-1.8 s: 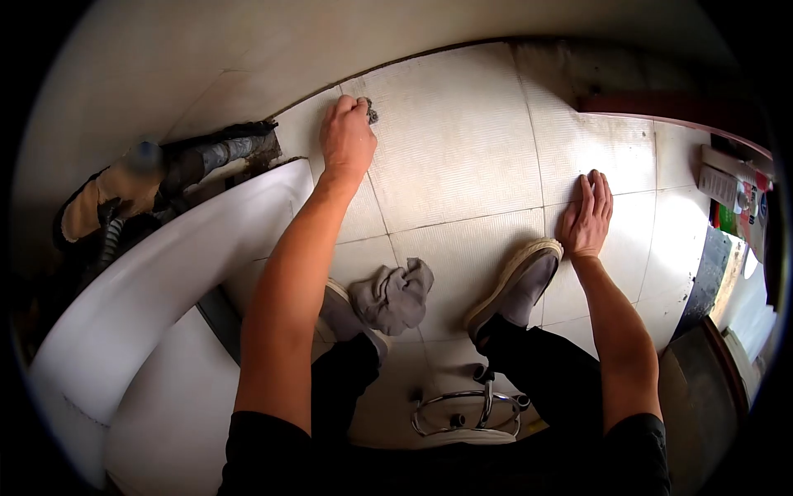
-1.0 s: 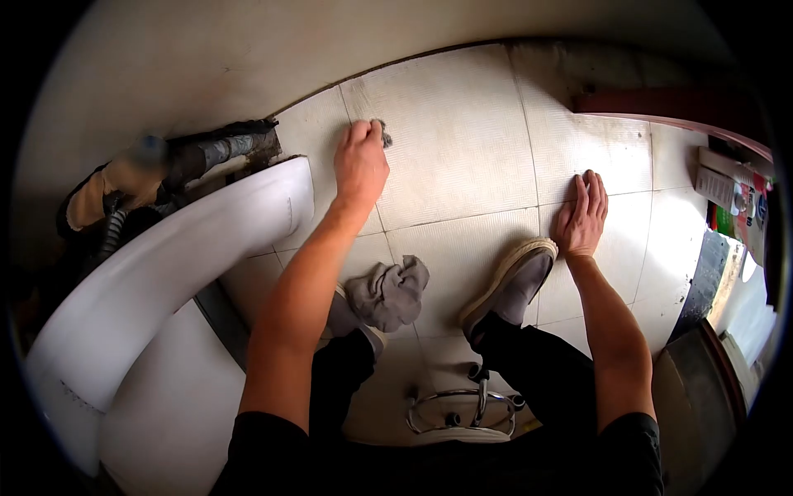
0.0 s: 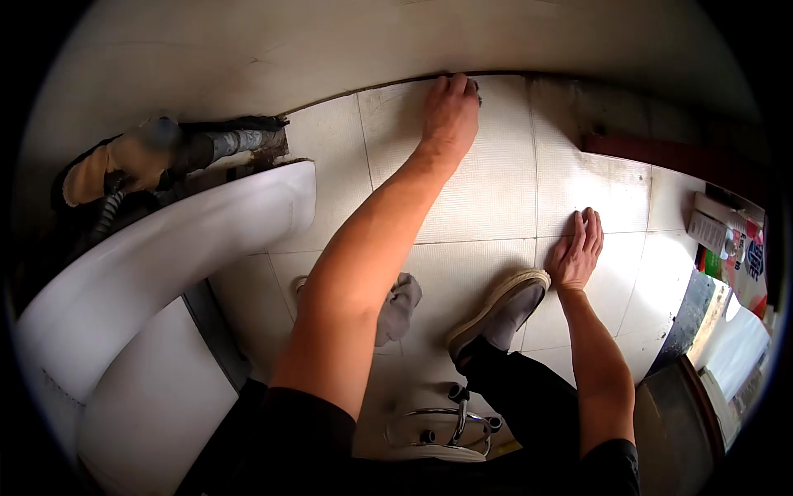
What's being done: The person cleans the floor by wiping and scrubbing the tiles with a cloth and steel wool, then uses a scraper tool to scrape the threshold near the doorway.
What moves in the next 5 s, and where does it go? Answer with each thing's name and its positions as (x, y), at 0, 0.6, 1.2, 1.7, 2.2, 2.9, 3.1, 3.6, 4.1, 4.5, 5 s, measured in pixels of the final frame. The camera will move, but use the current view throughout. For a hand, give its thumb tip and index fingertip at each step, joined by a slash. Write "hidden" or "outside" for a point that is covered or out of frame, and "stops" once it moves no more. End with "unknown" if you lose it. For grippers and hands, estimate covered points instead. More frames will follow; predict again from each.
steel wool scrubber: (476, 92) (465, 79) (426, 84) (379, 113) (523, 93) (510, 133) (520, 144) (517, 145) (513, 94) (525, 133) (530, 110)
left hand: (460, 101)/(467, 90) (463, 97)/(466, 85) (429, 101)/(431, 92) (376, 118)/(381, 103) (522, 113)/(529, 105) (514, 153)/(514, 137) (533, 164)/(518, 133) (380, 253)/(340, 207) (381, 269)/(346, 209) (380, 268)/(350, 208) unknown

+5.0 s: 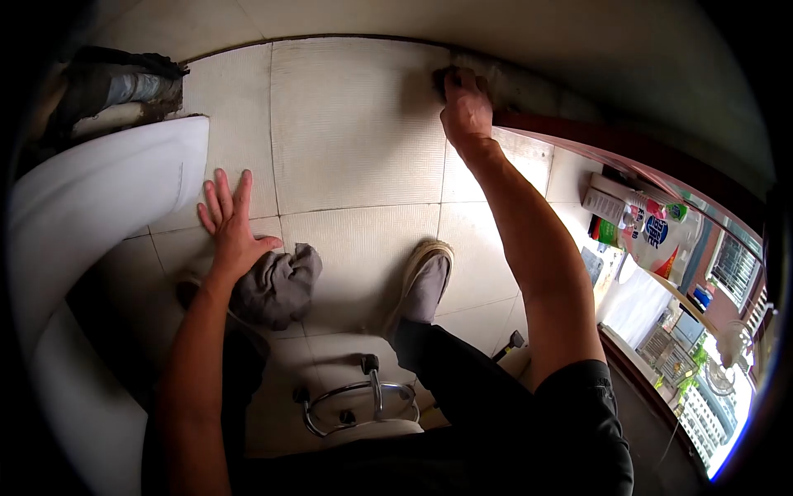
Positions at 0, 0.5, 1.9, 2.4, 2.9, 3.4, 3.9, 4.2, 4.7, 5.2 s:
steel wool scrubber: (445, 82) (448, 109) (450, 75) (449, 116) (439, 65) (372, 66) (380, 71) (390, 65) (421, 54) (347, 63)
right hand: (452, 103)/(446, 81) (456, 129)/(449, 100) (458, 93)/(450, 74) (453, 134)/(446, 113) (440, 80)/(437, 61) (375, 84)/(367, 64) (383, 87)/(379, 63) (399, 85)/(390, 61) (412, 65)/(412, 56) (346, 82)/(347, 64)

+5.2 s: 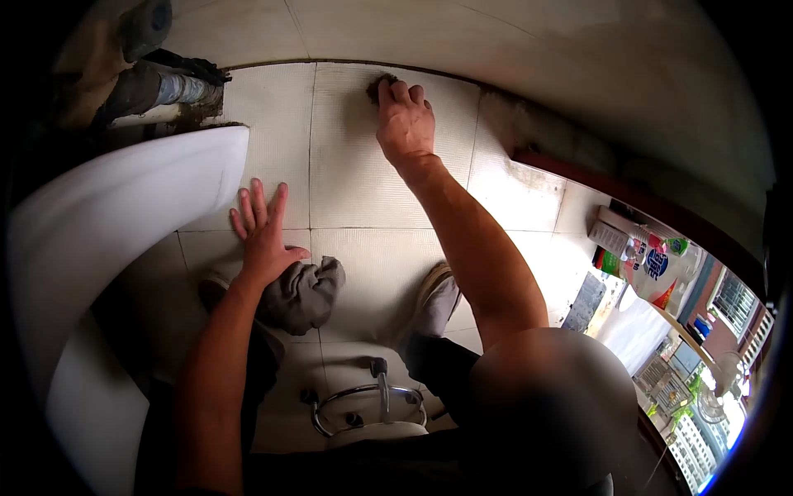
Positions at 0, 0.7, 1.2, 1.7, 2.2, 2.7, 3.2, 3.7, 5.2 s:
steel wool scrubber: (384, 89) (432, 90) (372, 128) (333, 168) (360, 149) (413, 88) (365, 126) (435, 110) (464, 204)
right hand: (385, 110)/(387, 93) (428, 107)/(430, 94) (383, 152)/(373, 126) (342, 182)/(332, 156) (374, 164)/(358, 143) (407, 109)/(404, 86) (375, 147)/(365, 124) (439, 128)/(435, 103) (468, 220)/(464, 197)

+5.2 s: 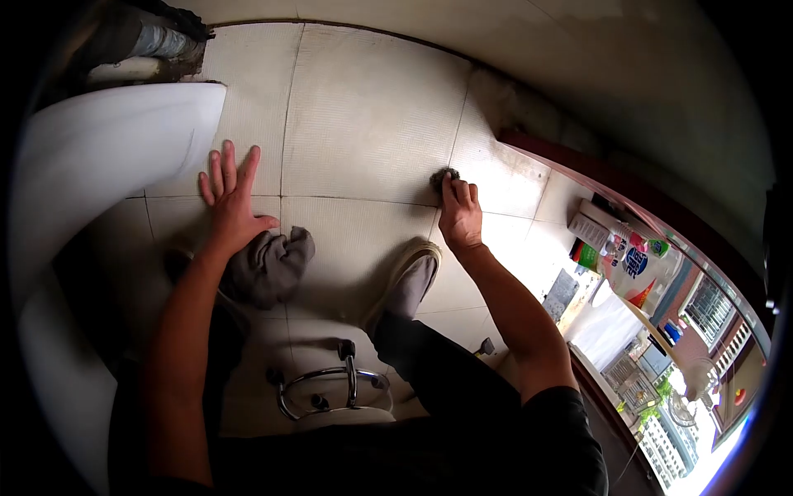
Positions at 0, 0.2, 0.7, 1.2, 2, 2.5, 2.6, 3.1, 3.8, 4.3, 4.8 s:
steel wool scrubber: (445, 181) (464, 101) (440, 163) (379, 180) (335, 181) (324, 95) (325, 86) (312, 174) (333, 77) (328, 178) (363, 98)
right hand: (448, 198)/(446, 174) (465, 118)/(464, 96) (444, 182)/(440, 158) (388, 193)/(375, 174) (344, 190)/(329, 171) (329, 107)/(328, 103) (328, 98)/(329, 95) (318, 178)/(317, 175) (333, 85)/(335, 86) (332, 179)/(333, 182) (363, 110)/(366, 110)

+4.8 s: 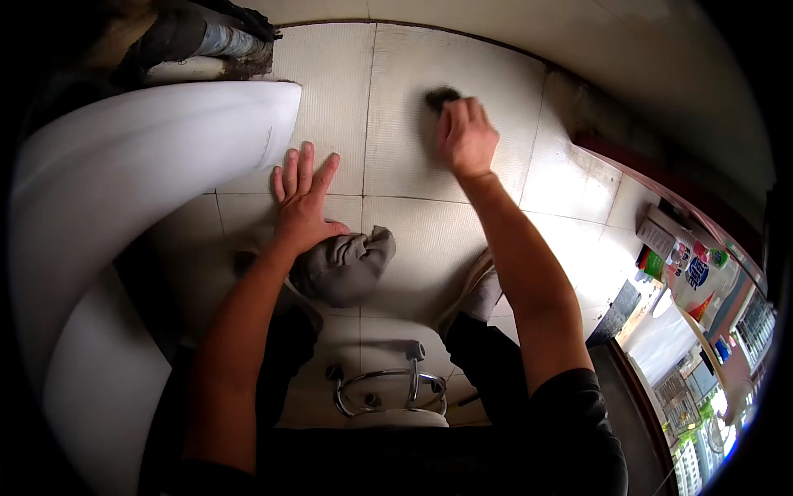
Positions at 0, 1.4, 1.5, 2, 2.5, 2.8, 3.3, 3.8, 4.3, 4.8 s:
steel wool scrubber: (442, 99) (402, 128) (427, 181) (426, 269) (409, 289) stops
grey cloth: (344, 265) (344, 265) (344, 265) (344, 265) (326, 193) (327, 76) (522, 167) (373, 46) (407, 68) (555, 134)
right hand: (445, 111)/(448, 111) (402, 136)/(405, 138) (432, 188)/(432, 189) (426, 280)/(431, 268) (336, 210)/(320, 188) (329, 69)/(320, 51) (534, 193)/(547, 177) (378, 71)/(371, 52) (380, 94)/(392, 67) (561, 130)/(568, 119)

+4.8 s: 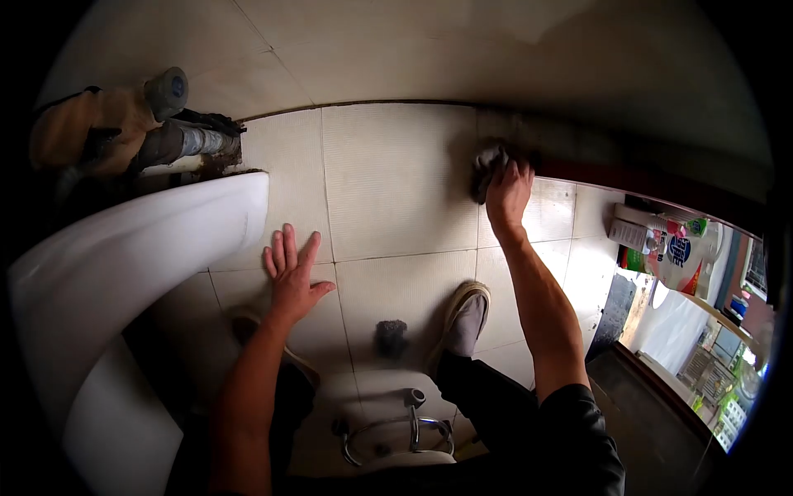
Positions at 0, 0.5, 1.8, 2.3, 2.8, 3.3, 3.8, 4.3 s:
grey cloth: (494, 171) (472, 165) (326, 205) (443, 210) (460, 231) (510, 247) (560, 362) (508, 440)
left hand: (330, 287)/(314, 236) (331, 284)/(317, 234) (328, 285)/(313, 240) (331, 286)/(292, 231) (298, 294)/(292, 259) (235, 378)/(236, 355) (225, 473)/(225, 463) outside
right hand: (499, 166)/(504, 153) (456, 173)/(473, 149) (309, 233)/(303, 205) (441, 218)/(448, 192) (452, 260)/(446, 238) (507, 258)/(507, 241) (563, 366)/(564, 357) (506, 443)/(515, 433)

